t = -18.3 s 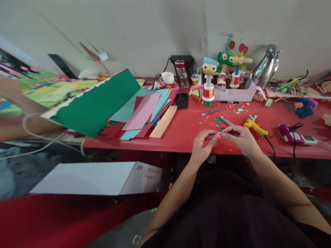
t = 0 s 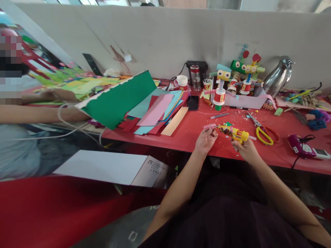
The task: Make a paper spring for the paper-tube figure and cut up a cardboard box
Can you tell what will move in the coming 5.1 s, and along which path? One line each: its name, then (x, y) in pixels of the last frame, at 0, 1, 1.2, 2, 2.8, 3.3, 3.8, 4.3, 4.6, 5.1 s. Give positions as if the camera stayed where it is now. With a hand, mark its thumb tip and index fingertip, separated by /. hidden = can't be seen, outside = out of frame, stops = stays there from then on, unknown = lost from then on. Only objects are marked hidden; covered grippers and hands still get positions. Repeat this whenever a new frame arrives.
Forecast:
pink and red paper spring: (209, 127) (210, 127) (210, 127) (210, 128) (214, 127) (230, 117) (248, 59) (229, 58) (228, 58) (225, 63)
yellow hot glue gun: (236, 134) (237, 135) (236, 136) (237, 135) (261, 127) stops
left hand: (213, 126)/(211, 129) (214, 127)/(209, 130) (214, 128)/(209, 131) (214, 128)/(210, 130) (220, 129)/(215, 126) (231, 125)/(231, 106) (220, 82)/(212, 68) (224, 80)/(220, 72) (225, 79)/(221, 73) (221, 80)/(217, 74)
right hand: (230, 140)/(231, 143) (229, 140)/(233, 142) (228, 141)/(231, 142) (229, 141)/(234, 143) (258, 128)/(259, 123) (230, 119)/(226, 118) (243, 59)/(245, 58) (223, 59)/(225, 58) (222, 61)/(223, 57) (222, 67)/(219, 61)

